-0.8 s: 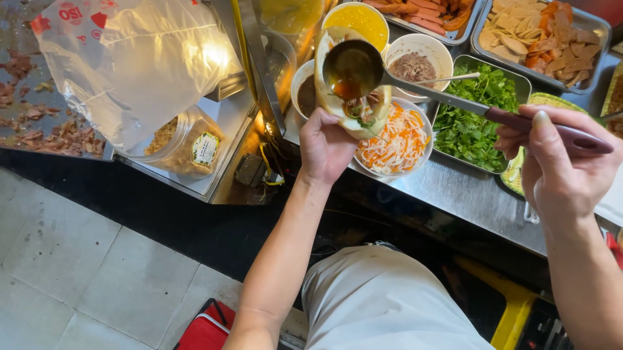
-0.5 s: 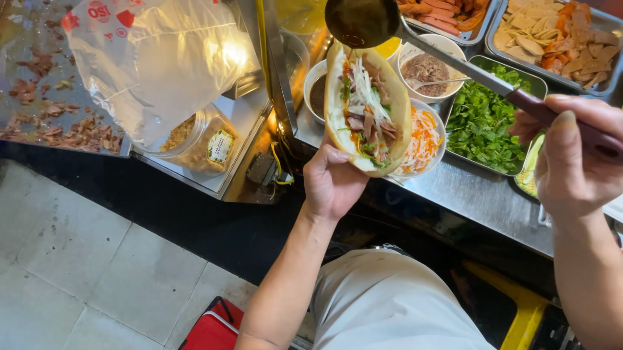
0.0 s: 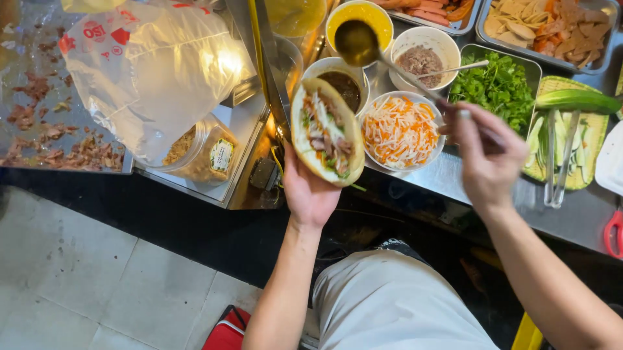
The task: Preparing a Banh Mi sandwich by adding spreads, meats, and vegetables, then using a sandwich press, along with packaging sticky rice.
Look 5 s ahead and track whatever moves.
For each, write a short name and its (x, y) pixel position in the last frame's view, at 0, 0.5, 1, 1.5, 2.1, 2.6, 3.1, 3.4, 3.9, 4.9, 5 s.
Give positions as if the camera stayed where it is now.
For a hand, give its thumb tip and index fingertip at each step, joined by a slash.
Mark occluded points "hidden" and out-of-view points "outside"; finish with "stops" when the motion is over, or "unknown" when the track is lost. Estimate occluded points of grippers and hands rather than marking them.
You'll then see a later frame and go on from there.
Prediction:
filled banh mi sandwich: (327, 131) (378, 140) outside outside outside outside hidden hidden hidden hidden hidden
sauce ladle with dark handle: (417, 85) (346, 156) stops
white foam box of sticky rice: (611, 160) (611, 160) (611, 160) (611, 160) (611, 160) (611, 160) (611, 160) (611, 160) (611, 160) outside outside
left hand: (291, 143)/(317, 118) (358, 149)/(377, 128) outside outside outside outside outside outside outside outside outside
right hand: (463, 120)/(459, 105) (411, 149)/(411, 131) outside outside outside outside outside outside outside outside outside

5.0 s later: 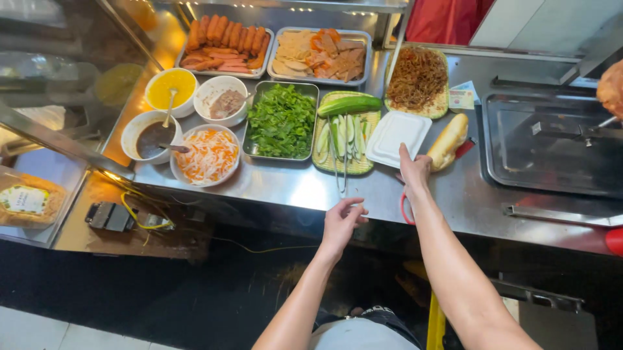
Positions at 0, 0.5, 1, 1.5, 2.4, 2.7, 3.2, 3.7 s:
white foam box of sticky rice: (398, 139) (334, 178) (291, 153) (183, 152) (153, 145) (152, 146) (155, 115) (149, 93)
long metal pâté spoon: (241, 99) (241, 99) (241, 99) (241, 99) (232, 110) (241, 110) (214, 94) (220, 100)
left hand: (361, 208)/(364, 201) (282, 171)/(311, 166) (187, 160)/(223, 143) (114, 155)/(156, 143) (75, 146)/(112, 132) (78, 146)/(115, 133) (93, 121)/(122, 107) (81, 107)/(113, 90)
right hand: (402, 144)/(412, 156) (336, 190)/(338, 189) (253, 209)/(252, 197) (217, 130)/(213, 141) (206, 93)/(209, 94) (215, 86)/(217, 96) (187, 71)/(186, 75) (188, 76)/(185, 79)

